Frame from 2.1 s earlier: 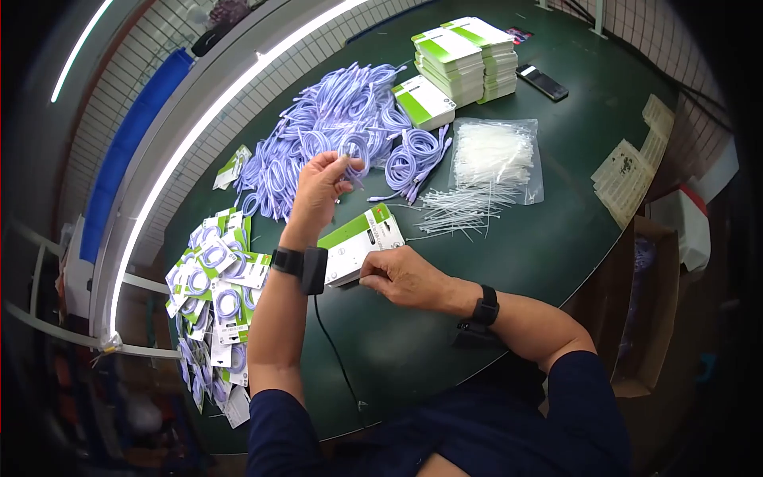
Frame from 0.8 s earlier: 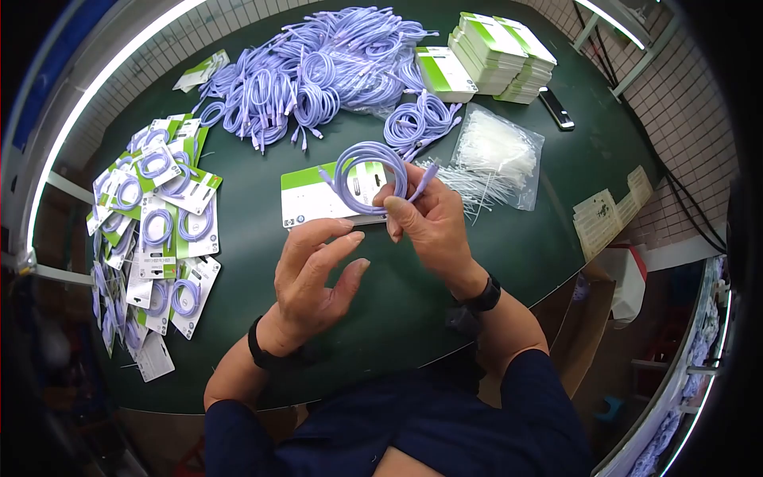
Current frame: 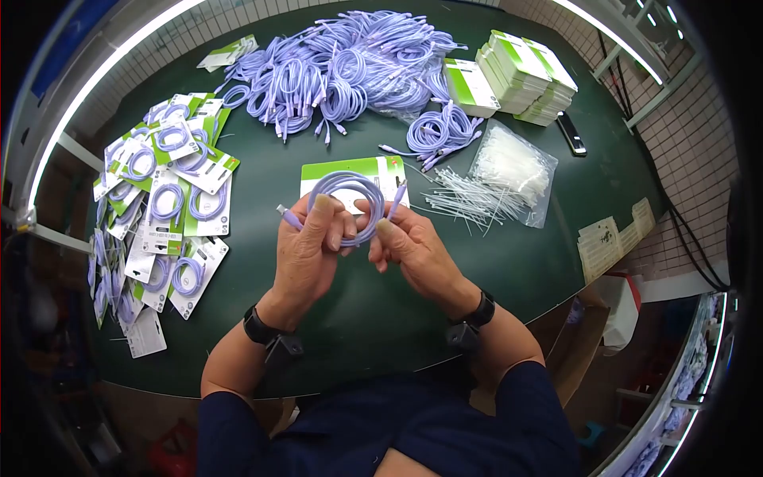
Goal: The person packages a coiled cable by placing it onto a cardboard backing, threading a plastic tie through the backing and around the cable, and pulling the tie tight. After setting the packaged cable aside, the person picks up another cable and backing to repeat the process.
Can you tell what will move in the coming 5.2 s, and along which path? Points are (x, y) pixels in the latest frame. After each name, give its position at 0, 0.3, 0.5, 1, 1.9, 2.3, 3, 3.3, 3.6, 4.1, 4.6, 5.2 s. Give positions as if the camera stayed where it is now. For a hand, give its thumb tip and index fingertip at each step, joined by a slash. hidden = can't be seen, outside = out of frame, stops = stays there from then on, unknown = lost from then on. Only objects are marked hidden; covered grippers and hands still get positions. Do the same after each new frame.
coiled lavender cable: (346, 209) (358, 214) (361, 214) (356, 224) (359, 226) (353, 233) (360, 225) (358, 239) (349, 247) (352, 246) (351, 247) (362, 225)
left hand: (311, 192)/(342, 211) (319, 194)/(352, 186) (311, 191)/(352, 176) (320, 182)/(358, 191) (357, 199)/(363, 201) (353, 206)/(356, 213) (359, 212)/(360, 196) (360, 227)/(362, 208) (353, 235)/(360, 223) (356, 238)/(360, 218) (356, 233)/(360, 222) (324, 206)/(346, 198)
right hand: (381, 219)/(356, 213) (386, 209)/(363, 197) (396, 203)/(372, 185) (383, 212)/(363, 192) (378, 214)/(363, 200) (374, 219)/(355, 213) (384, 206)/(369, 222) (373, 225)/(369, 247) (365, 232)/(364, 255) (368, 224)/(368, 250) (361, 240)/(364, 254) (378, 213)/(372, 233)

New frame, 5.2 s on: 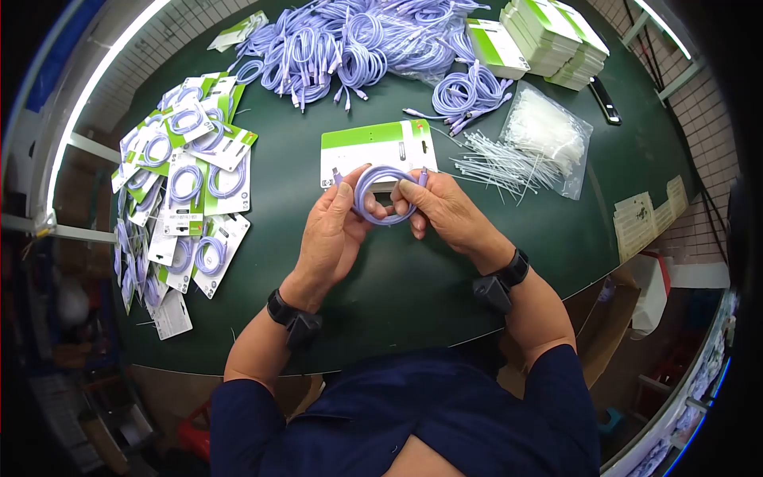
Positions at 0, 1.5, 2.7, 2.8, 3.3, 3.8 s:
coiled lavender cable: (385, 194) (385, 238) (384, 242) (384, 244) (397, 183) (398, 177)
left hand: (342, 175)/(367, 165) (387, 227)/(389, 216) (360, 220)/(375, 208) (359, 220)/(371, 213) (364, 203)/(325, 149) (411, 236)/(419, 190)
right hand: (402, 180)/(396, 203) (389, 235)/(405, 249) (392, 247)/(400, 250) (392, 247)/(401, 253) (414, 178)/(410, 201) (418, 173)/(413, 200)

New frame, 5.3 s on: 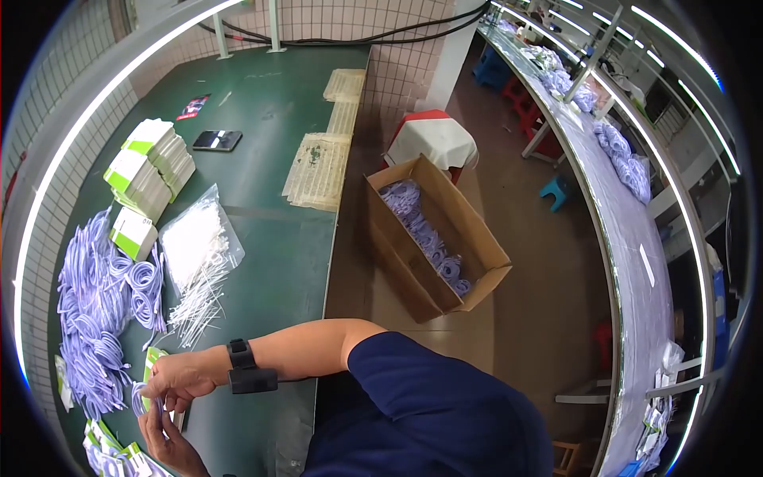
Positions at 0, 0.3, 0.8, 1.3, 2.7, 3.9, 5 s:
coiled lavender cable: (148, 401) (147, 408) (172, 426) (168, 421) (134, 376) (119, 361) (177, 451)
green and white cardboard backing: (156, 372) (156, 372) (156, 372) (156, 372) (167, 395) (166, 399) (211, 443)
left hand: (158, 415)/(150, 401) (157, 427)/(151, 412) (170, 439)/(166, 428) (168, 430)/(166, 422) (170, 410)/(137, 388) (158, 433)/(152, 425) (209, 461)/(209, 451)
right hand: (145, 393)/(153, 400) (156, 420)/(133, 395) (193, 439)/(174, 425) (188, 434)/(164, 419) (158, 394)/(151, 382) (139, 374)/(134, 363) (202, 453)/(190, 452)

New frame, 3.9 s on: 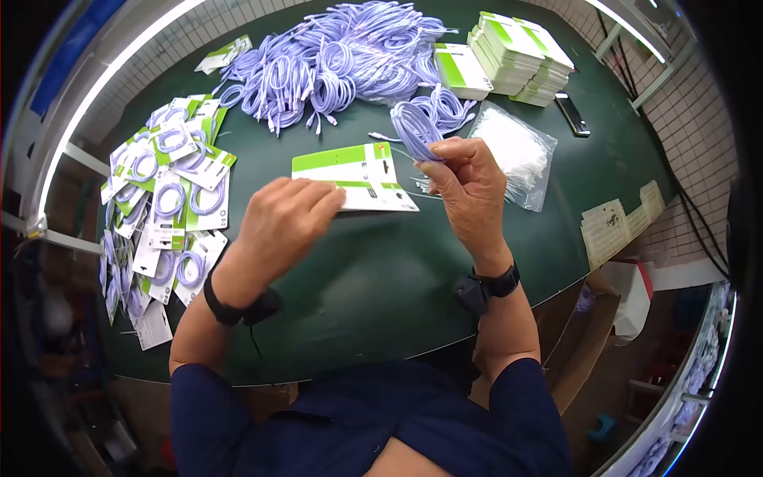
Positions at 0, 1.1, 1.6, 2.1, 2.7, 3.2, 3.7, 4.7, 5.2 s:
coiled lavender cable: (417, 132) (313, 239) (330, 212) (324, 207) (326, 211) (329, 212) (317, 202) (308, 196) (352, 264)
green and white cardboard backing: (361, 194) (308, 262) (330, 223) (316, 218) (319, 223) (320, 222) (313, 205) (322, 200) (349, 243)
left hand: (329, 209)/(338, 199) (313, 274)/(326, 268) (332, 250)/(342, 236) (319, 213)/(322, 200) (317, 213)/(322, 211) (320, 213)/(325, 207) (309, 203)/(309, 182) (300, 196)/(290, 168) (341, 256)/(338, 232)
right hand: (420, 167)/(432, 156) (334, 272)/(330, 259) (344, 250)/(341, 237) (333, 250)/(326, 234) (338, 244)/(328, 234) (343, 245)/(333, 236) (358, 218)/(352, 212) (433, 186)/(440, 183) (423, 165)/(424, 163)

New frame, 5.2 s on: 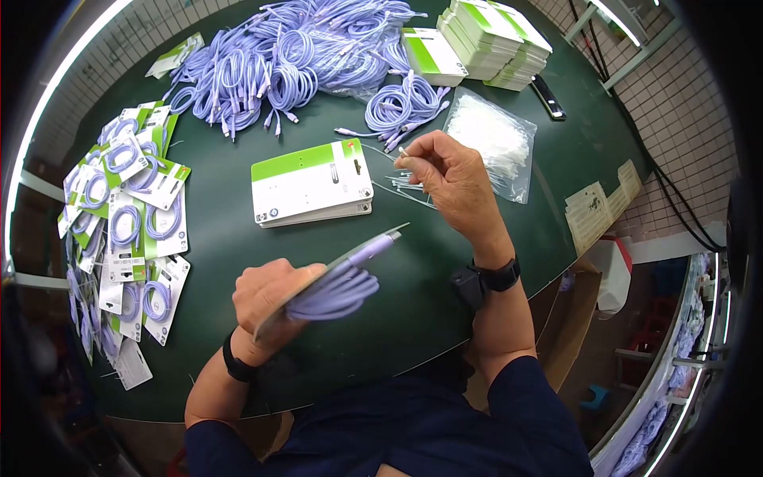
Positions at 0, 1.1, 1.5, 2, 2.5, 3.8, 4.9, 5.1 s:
coiled lavender cable: (335, 292) (425, 336) (420, 349) (420, 349) (419, 348) (423, 337) (294, 186) (299, 187)
green and white cardboard backing: (331, 274) (364, 334) (357, 345) (355, 347) (355, 347) (355, 342) (300, 186) (304, 189)
white plastic zip tie: (402, 155) (378, 235) (342, 286) (339, 295) (338, 287) (359, 304) (319, 244) (326, 234)
left hand: (320, 282)/(315, 258) (342, 338)/(355, 324) (339, 345)/(354, 331) (337, 348)/(353, 332) (338, 345)/(353, 330) (338, 337)/(348, 324) (283, 193)/(279, 185) (291, 196)/(286, 188)
right hand: (405, 165)/(406, 163) (368, 209)/(366, 206) (344, 282)/(337, 267) (337, 302)/(333, 287) (334, 296)/(330, 281) (353, 315)/(343, 311) (332, 245)/(324, 242) (338, 231)/(330, 228)

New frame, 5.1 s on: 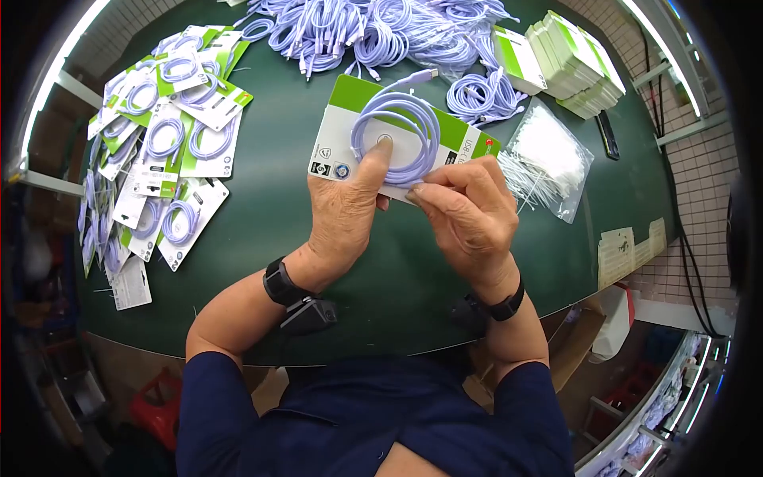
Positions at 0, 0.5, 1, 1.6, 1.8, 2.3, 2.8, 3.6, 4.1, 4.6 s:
coiled lavender cable: (396, 138) (395, 138) (394, 134) (390, 128) (397, 133) (408, 145) (415, 143) (428, 140) (426, 141) (435, 145)
green and white cardboard backing: (401, 142) (398, 140) (394, 136) (394, 134) (399, 136) (407, 146) (413, 145) (426, 137) (424, 138) (433, 146)
white plastic zip tie: (412, 192) hidden hidden (393, 241) (396, 240) (408, 230) (407, 225) (414, 240) (412, 235) (443, 183)
left hand: (387, 144)/(380, 135) (385, 143)/(380, 135) (384, 142)/(380, 137) (387, 140)/(388, 133) (389, 145)/(386, 136) (402, 158)/(396, 148) (398, 154)/(397, 146) (406, 150)/(402, 126) (403, 152)/(399, 131) (413, 160)/(413, 143)
right hand: (421, 193)/(423, 187) (401, 199)/(401, 192) (385, 201)/(396, 198) (391, 217)/(375, 211) (394, 211)/(380, 202) (400, 202)/(402, 199) (408, 197)/(413, 188) (404, 213)/(414, 205) (402, 214)/(414, 204) (418, 193)/(438, 186)

